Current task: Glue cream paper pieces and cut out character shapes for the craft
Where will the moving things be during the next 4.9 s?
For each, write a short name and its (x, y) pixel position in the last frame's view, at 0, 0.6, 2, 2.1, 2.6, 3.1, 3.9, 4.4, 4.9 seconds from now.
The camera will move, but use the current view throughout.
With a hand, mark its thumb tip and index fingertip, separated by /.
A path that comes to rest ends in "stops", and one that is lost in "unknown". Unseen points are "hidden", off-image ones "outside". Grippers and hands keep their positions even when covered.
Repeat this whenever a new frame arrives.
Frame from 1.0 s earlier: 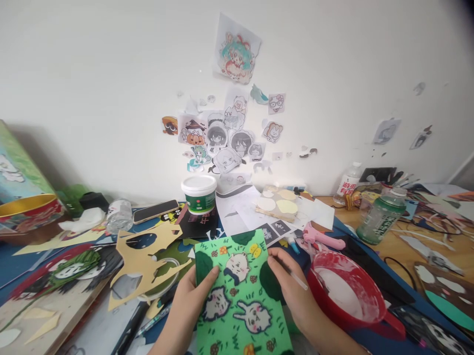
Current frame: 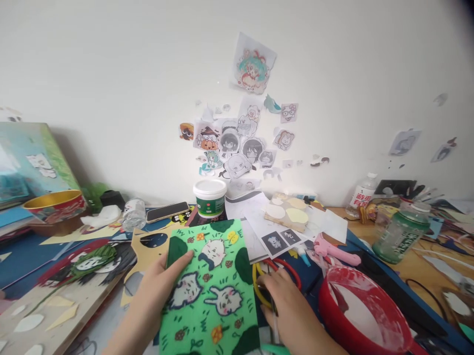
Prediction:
green sheet with cartoon characters: (210, 288) outside outside outside outside stops
thin black pen with clear end: (273, 308) (303, 324) (272, 324) (273, 327) (273, 335) (273, 339) stops
left hand: (197, 249)/(192, 246) (215, 309)/(212, 311) (211, 305)/(208, 315) (211, 306)/(206, 316) stops
right hand: (272, 307)/(256, 288) (273, 294)/(259, 281) (240, 320)/(259, 350) (240, 320)/(261, 348) (240, 334)/(263, 343) (241, 338)/(262, 346) stops

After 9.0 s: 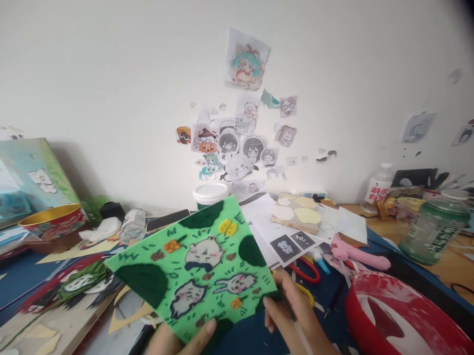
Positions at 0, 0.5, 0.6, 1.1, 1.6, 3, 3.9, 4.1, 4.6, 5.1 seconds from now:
green sheet with cartoon characters: (200, 271) (221, 299) (226, 307) (226, 308) (226, 321) (199, 264) (217, 327) outside outside outside
thin black pen with clear end: (295, 323) (302, 310) (307, 302) (312, 304) (293, 296) (289, 303) (309, 317) (319, 350) outside outside
right hand: (265, 291)/(262, 294) (282, 281)/(269, 278) (288, 276)/(273, 267) (286, 283)/(274, 264) (274, 277)/(268, 281) (271, 290)/(268, 282) (288, 287)/(282, 287) (296, 311)/(274, 307) outside outside

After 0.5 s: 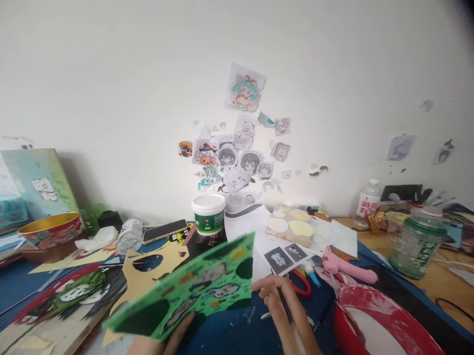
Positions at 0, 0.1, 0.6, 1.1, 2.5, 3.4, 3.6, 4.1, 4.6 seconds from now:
green sheet with cartoon characters: (215, 309) (220, 316) (220, 319) (220, 333) (196, 275) (211, 337) outside outside outside
thin black pen with clear end: (290, 319) (295, 312) (299, 313) (285, 308) (280, 314) (298, 327) outside outside outside
right hand: (273, 291)/(262, 289) (278, 286)/(265, 278) (276, 293)/(266, 275) (267, 288)/(262, 293) (264, 301)/(261, 294) (279, 298)/(273, 298) (284, 320)/(265, 317) outside outside

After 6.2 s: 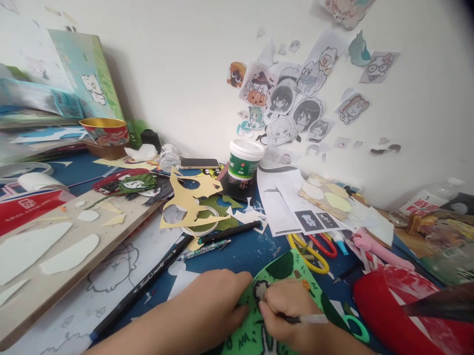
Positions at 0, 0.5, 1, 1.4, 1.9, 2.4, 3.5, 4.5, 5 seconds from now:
green sheet with cartoon characters: (267, 318) (268, 319) (267, 315) (269, 315) (267, 312) (259, 294) (247, 290) stops
thin black pen with clear end: (298, 319) (300, 320) (299, 315) (300, 310) (297, 310) (347, 281) (321, 296) stops
left hand: (241, 307)/(240, 308) (242, 306)/(242, 306) (242, 305)/(242, 307) (242, 305)/(242, 305) (242, 306)/(244, 305) (237, 263)/(232, 274) (233, 259)/(232, 260) stops
right hand: (262, 301)/(282, 316) (262, 303)/(284, 318) (264, 299)/(284, 312) (264, 297)/(283, 310) (263, 297)/(282, 310) (316, 249)/(307, 267) (285, 283)/(310, 300) stops

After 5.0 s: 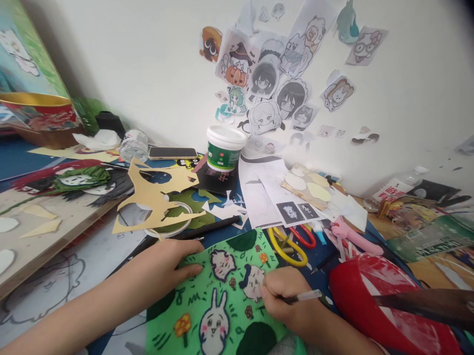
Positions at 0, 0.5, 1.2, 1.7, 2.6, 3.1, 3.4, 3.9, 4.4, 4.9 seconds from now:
green sheet with cartoon characters: (219, 296) (219, 296) (219, 295) (218, 289) (214, 276) (228, 271) (233, 257) (215, 282) (210, 308) (209, 310)
thin black pen with clear end: (296, 298) (296, 296) (295, 293) (314, 280) (305, 265) (319, 262) (322, 259) (332, 268) (297, 305) (292, 322)
right hand: (261, 288)/(284, 303) (264, 285)/(286, 302) (265, 283)/(287, 299) (282, 257)/(291, 286) (280, 249)/(281, 235) (295, 240)/(296, 229) (300, 236)/(302, 226) (313, 240)/(308, 233) (250, 314)/(277, 323) (253, 314)/(282, 326)

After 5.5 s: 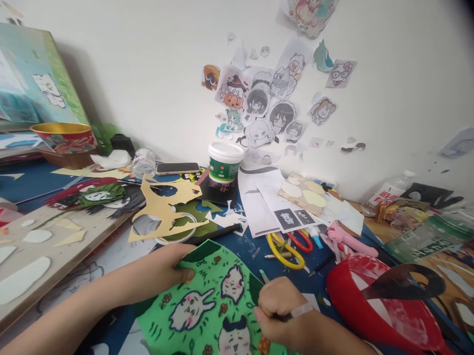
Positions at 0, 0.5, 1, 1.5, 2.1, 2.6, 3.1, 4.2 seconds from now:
green sheet with cartoon characters: (213, 307) (213, 306) (213, 306) (214, 305) (213, 306) (213, 306) (213, 305) (217, 293)
thin black pen with clear end: (290, 315) (290, 315) (290, 313) (291, 313) (291, 314) (291, 312) (291, 311) (317, 276)
right hand: (256, 310)/(280, 318) (257, 311)/(281, 318) (259, 308)/(281, 314) (259, 307)/(282, 315) (261, 307)/(283, 317) (260, 305)/(283, 314) (260, 304)/(284, 315) (289, 247)/(288, 264)

